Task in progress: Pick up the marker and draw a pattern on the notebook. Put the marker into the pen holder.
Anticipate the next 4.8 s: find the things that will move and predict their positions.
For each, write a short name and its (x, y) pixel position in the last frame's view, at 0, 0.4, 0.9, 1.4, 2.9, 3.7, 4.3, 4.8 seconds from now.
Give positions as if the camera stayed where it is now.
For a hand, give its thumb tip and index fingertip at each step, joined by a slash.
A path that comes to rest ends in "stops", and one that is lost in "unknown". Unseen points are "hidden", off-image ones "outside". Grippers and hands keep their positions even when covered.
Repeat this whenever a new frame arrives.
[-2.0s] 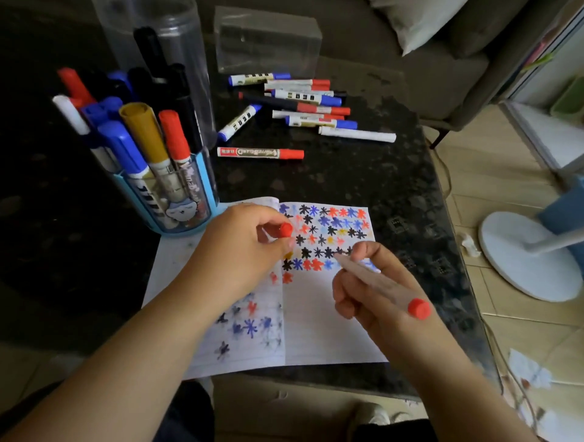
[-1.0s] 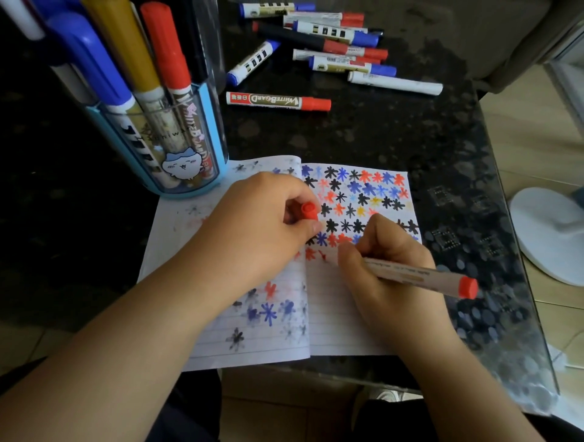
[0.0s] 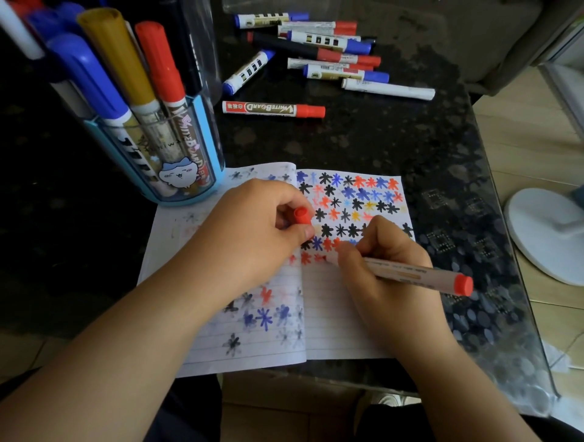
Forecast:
slim white marker with red ends: (403, 272) (470, 241) (443, 227) (362, 203) outside (194, 13) stops
red whiteboard marker: (274, 109) (274, 109) (274, 109) (274, 109) (274, 109) (274, 109) (334, 64) (442, 252)
small red marker cap: (301, 215) (337, 194) (356, 244) (298, 203) hidden hidden hidden hidden
left hand: (318, 225)/(324, 213) (328, 190)/(341, 186) (361, 247)/(361, 265) (313, 202)/(321, 213) outside outside outside (404, 124)/(449, 140)
right hand: (340, 244)/(367, 267) (440, 202)/(446, 232) (403, 203)/(430, 248) (379, 191)/(364, 226) outside (318, 107)/(310, 82) (337, 45)/(335, 40) (426, 157)/(369, 203)

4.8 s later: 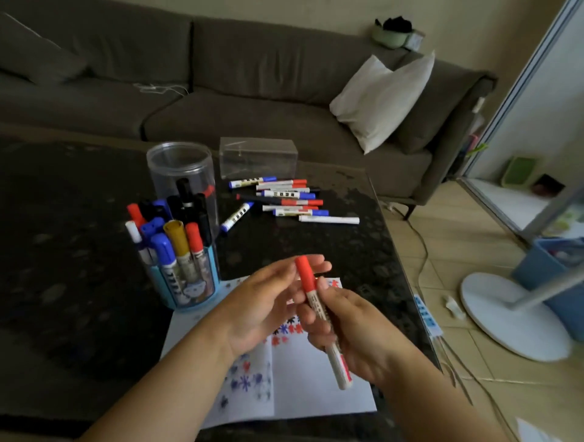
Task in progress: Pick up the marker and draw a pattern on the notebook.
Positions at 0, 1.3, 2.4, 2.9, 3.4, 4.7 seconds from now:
red whiteboard marker: (323, 321) (338, 340) (344, 347) (345, 345) (349, 346) (352, 318)
red whiteboard marker cap: hidden (278, 294) (278, 312) (279, 312) (279, 312) (307, 320)
left hand: (304, 263)/(329, 267) (287, 290)/(288, 294) (290, 320)/(288, 317) (291, 321)/(289, 318) (290, 319)/(289, 316) (310, 317)/(315, 327)
right hand: (314, 277)/(291, 300) (324, 316)/(308, 313) (301, 333)/(319, 347) (300, 331)/(316, 344) (306, 331)/(321, 344) (322, 299)/(336, 318)

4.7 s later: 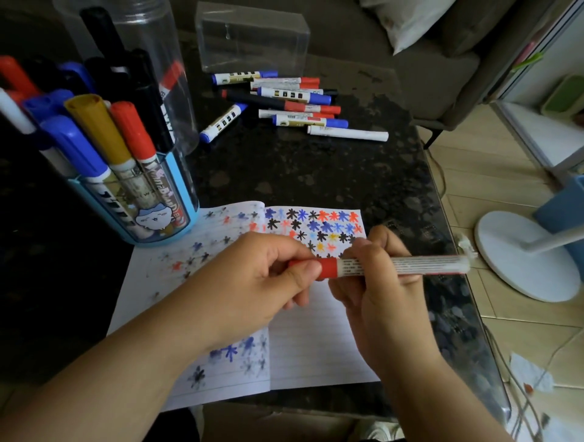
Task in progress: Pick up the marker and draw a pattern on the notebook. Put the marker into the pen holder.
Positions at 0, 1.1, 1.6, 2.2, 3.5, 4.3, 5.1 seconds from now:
red whiteboard marker: (388, 266) outside (131, 52) stops
all-white marker: (348, 133) (348, 133) (348, 133) (348, 133) (358, 279) (339, 290) (407, 280)
white marker cap: hidden hidden hidden hidden (341, 192) (285, 183) (292, 251)
left hand: (326, 265)/(332, 278) outside outside (328, 130)/(333, 109) (341, 199)/(357, 203) (301, 183)/(309, 191) (307, 259)/(306, 245)
right hand: (345, 239)/(368, 268) outside outside (375, 147)/(378, 131) (350, 206)/(332, 238) (311, 233)/(293, 255) (362, 257)/(339, 273)

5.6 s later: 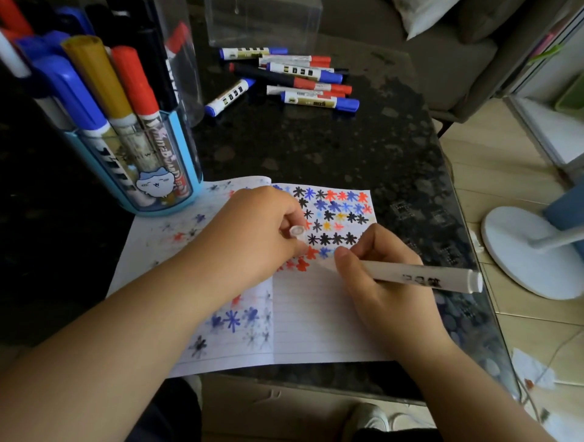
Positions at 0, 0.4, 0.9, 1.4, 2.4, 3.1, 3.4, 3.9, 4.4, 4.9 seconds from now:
all-white marker: (404, 274) (402, 271) (384, 278) (409, 269) (436, 223) (448, 223) hidden outside hidden hidden
white marker cap: (297, 231) (297, 231) (297, 229) (298, 225) (345, 238) hidden hidden hidden hidden hidden
left hand: (312, 244)/(311, 231) (313, 246)/(312, 225) (314, 244)/(311, 227) (314, 238)/(311, 220) (368, 232)/(361, 261) (318, 172)/(316, 131) unknown
right hand: (336, 251)/(354, 271) (340, 252)/(360, 275) (314, 256)/(333, 271) (337, 243)/(347, 263) (396, 201)/(422, 233) (388, 202)/(370, 188) unknown

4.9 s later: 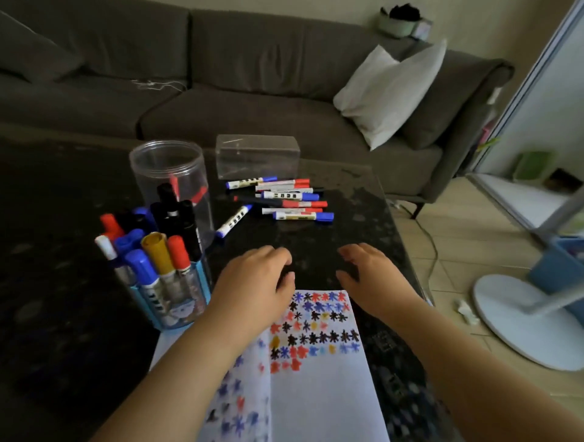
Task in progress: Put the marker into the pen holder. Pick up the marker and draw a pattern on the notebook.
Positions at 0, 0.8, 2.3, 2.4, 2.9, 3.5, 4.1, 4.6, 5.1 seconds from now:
blue marker with gold label: (304, 217) (306, 235) (323, 328) (338, 355) (316, 344) (368, 353) (365, 367) (353, 372) (356, 374)
blue marker cap: hidden hidden (312, 304) (318, 306) (284, 293) (283, 319) (284, 335) (287, 341) (287, 340)
left hand: (296, 264)/(295, 252) (292, 253)/(294, 249) (318, 300)/(331, 305) (320, 291)/(345, 300) (283, 283)/(299, 290) (299, 322)/(294, 314) (296, 343)/(297, 330) stops
right hand: (335, 268)/(335, 244) (313, 241)/(316, 231) (316, 318)/(312, 346) (327, 309)/(318, 342) (302, 341)/(308, 360) (352, 346)/(335, 337) (334, 350)/(336, 362) (314, 356)/(332, 369) (318, 360)/(337, 375)

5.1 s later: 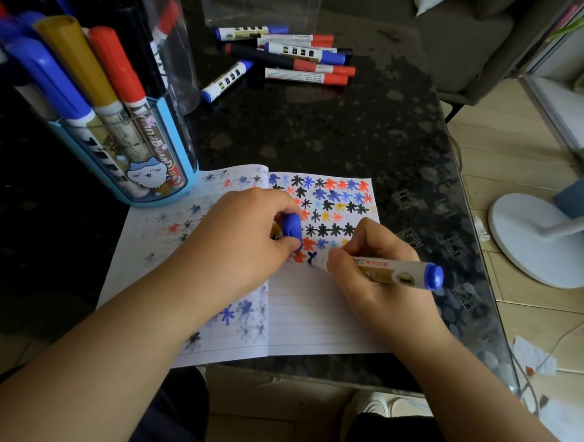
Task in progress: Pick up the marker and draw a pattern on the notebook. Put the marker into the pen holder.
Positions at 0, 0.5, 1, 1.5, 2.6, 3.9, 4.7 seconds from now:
blue marker with gold label: (381, 270) (379, 269) (471, 212) (418, 217) (267, 136) hidden hidden
blue marker with black lettering: (226, 80) (226, 80) (226, 80) (226, 80) (226, 80) (226, 80) (245, 31)
blue marker cap: (292, 227) (291, 228) (313, 187) (327, 215) hidden hidden hidden
left hand: (304, 236)/(309, 215) (304, 235)/(309, 213) (309, 192)/(313, 175) (327, 225)/(343, 213) (258, 120)/(237, 131) outside outside
right hand: (330, 252)/(353, 269) (330, 248)/(351, 267) (435, 185)/(423, 211) (398, 191)/(415, 224) (234, 151)/(230, 109) (252, 56)/(246, 43) (240, 35)/(224, 17)

